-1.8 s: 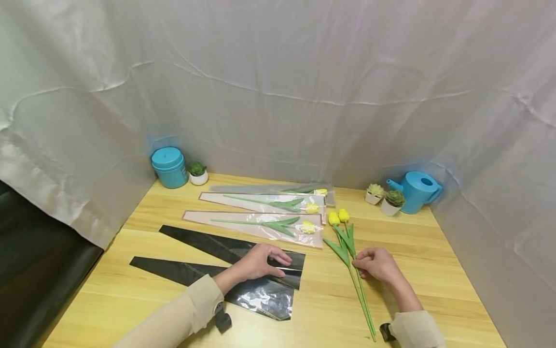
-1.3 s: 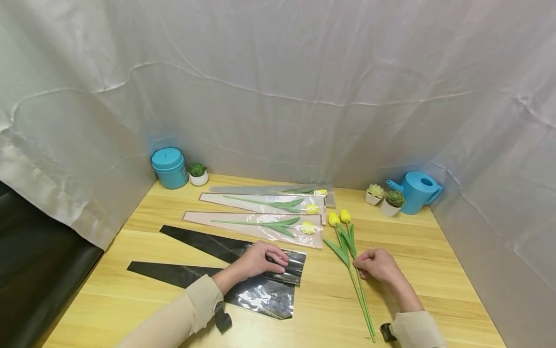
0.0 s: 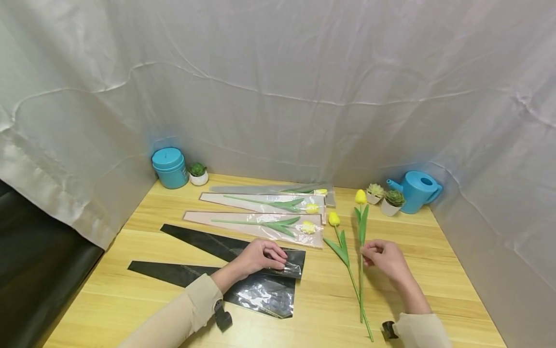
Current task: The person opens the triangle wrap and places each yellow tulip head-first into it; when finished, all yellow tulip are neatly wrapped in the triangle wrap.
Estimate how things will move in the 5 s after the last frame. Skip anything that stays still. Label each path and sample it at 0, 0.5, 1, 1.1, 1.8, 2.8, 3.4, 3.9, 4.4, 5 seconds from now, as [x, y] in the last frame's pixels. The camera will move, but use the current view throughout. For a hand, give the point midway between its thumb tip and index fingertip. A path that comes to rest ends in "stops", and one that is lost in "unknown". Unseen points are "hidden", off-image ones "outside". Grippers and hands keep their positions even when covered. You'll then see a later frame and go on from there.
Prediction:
yellow tulip: [361, 244] [364, 236] [363, 231] [362, 232] [364, 228] [346, 232] [337, 236] [327, 237] [323, 237] [322, 239]
left hand: [287, 263] [288, 262] [287, 259] [287, 258] [288, 252] [291, 250] [295, 247] [299, 244] stops
right hand: [363, 250] [362, 240] [359, 236] [359, 235] [360, 230] [342, 235] [332, 238] [321, 239] [318, 240] [319, 244]

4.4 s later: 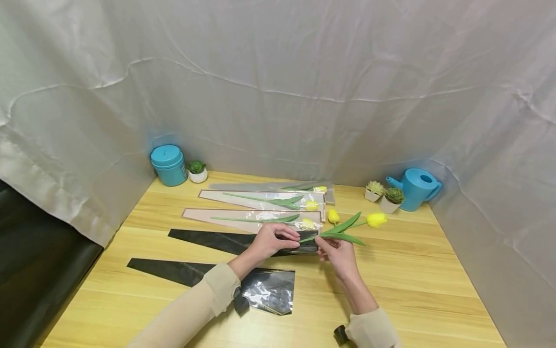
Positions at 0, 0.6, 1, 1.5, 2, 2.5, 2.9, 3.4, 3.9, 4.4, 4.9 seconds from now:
yellow tulip: [322, 235] [321, 237] [316, 240] [316, 241] [315, 242] [316, 244] [317, 244] [316, 244] [304, 246] stops
right hand: [317, 238] [318, 242] [322, 242] [362, 220] [353, 231] [353, 240] [357, 239] [353, 241] [340, 244] [329, 246] [321, 246]

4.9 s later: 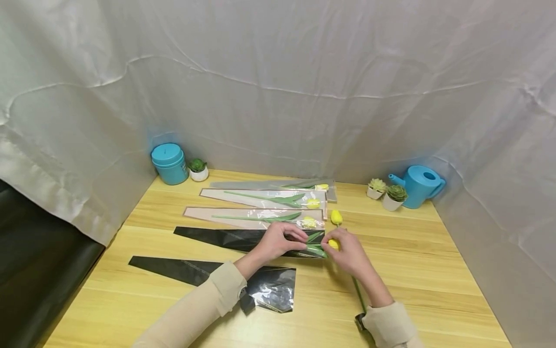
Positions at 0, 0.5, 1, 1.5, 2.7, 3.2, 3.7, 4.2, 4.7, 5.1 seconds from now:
yellow tulip: [307, 246] [305, 246] [305, 246] [291, 243] [286, 242] [287, 242] [279, 242] [280, 242] [264, 243] [264, 243]
left hand: [309, 242] [308, 241] [307, 241] [310, 242] [309, 245] [306, 246] [294, 243] [295, 245] [288, 241] [271, 269]
right hand: [323, 245] [326, 241] [332, 241] [322, 243] [315, 245] [320, 242] [321, 243] [320, 245] [345, 239] [358, 256]

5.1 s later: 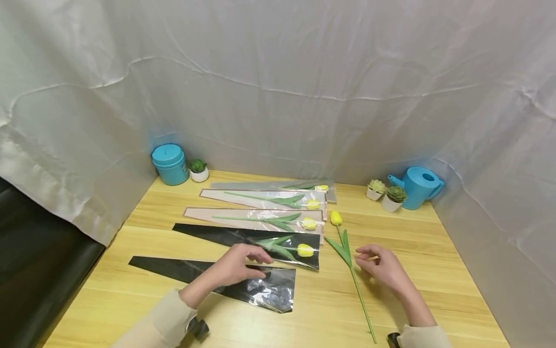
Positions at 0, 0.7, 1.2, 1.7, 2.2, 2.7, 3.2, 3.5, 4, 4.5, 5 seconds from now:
yellow tulip: [351, 267] [351, 267] [351, 267] [351, 267] [353, 267] [352, 266] [352, 266] [352, 266] [356, 261] [363, 248] [364, 242]
black triangle flower wrap: [205, 269] [214, 272] [218, 273] [221, 272] stops
left hand: [271, 269] [275, 288] [285, 294] [287, 289] [287, 289] [288, 294] [287, 289] [286, 285] stops
right hand: [358, 257] [355, 266] [353, 269] [353, 270] [353, 270] [353, 270] [353, 270] [354, 271] [359, 264] [363, 252] [363, 246]

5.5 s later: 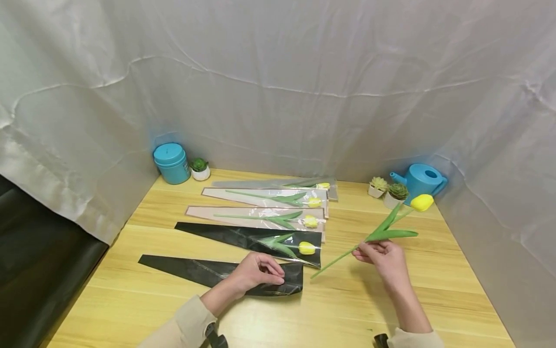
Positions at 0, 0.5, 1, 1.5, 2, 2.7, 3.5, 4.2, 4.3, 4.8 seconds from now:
yellow tulip: [365, 242] [357, 246] [344, 251] [330, 255] [318, 258] [312, 263] [309, 265] [310, 266] stops
left hand: [285, 278] [285, 276] [285, 274] [290, 272] [296, 267] stops
right hand: [362, 243] [350, 247] [337, 252] [323, 259] [312, 261] [314, 268] [349, 248] [351, 256] [352, 257] [353, 263]

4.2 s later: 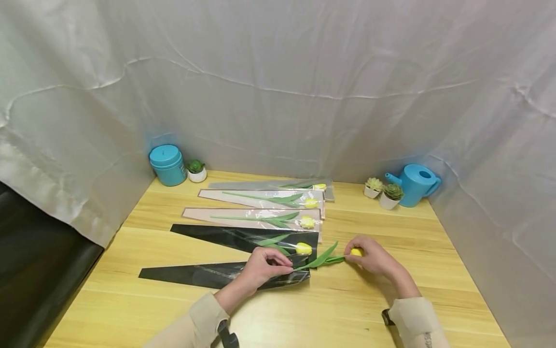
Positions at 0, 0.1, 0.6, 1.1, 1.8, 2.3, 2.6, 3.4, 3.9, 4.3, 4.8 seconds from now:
yellow tulip: [307, 267] [307, 267] [306, 270] [300, 273] [298, 273] [295, 271] [295, 271] [294, 270] [286, 267] [284, 264] [284, 263]
black triangle flower wrap: [225, 274] [225, 274] [228, 271] [231, 270] [233, 270] [231, 270] [231, 270] [233, 268] stops
right hand: [348, 256] [349, 257] [350, 263] [335, 267] [319, 269] [322, 269] [326, 268] [324, 265] [312, 265] stops

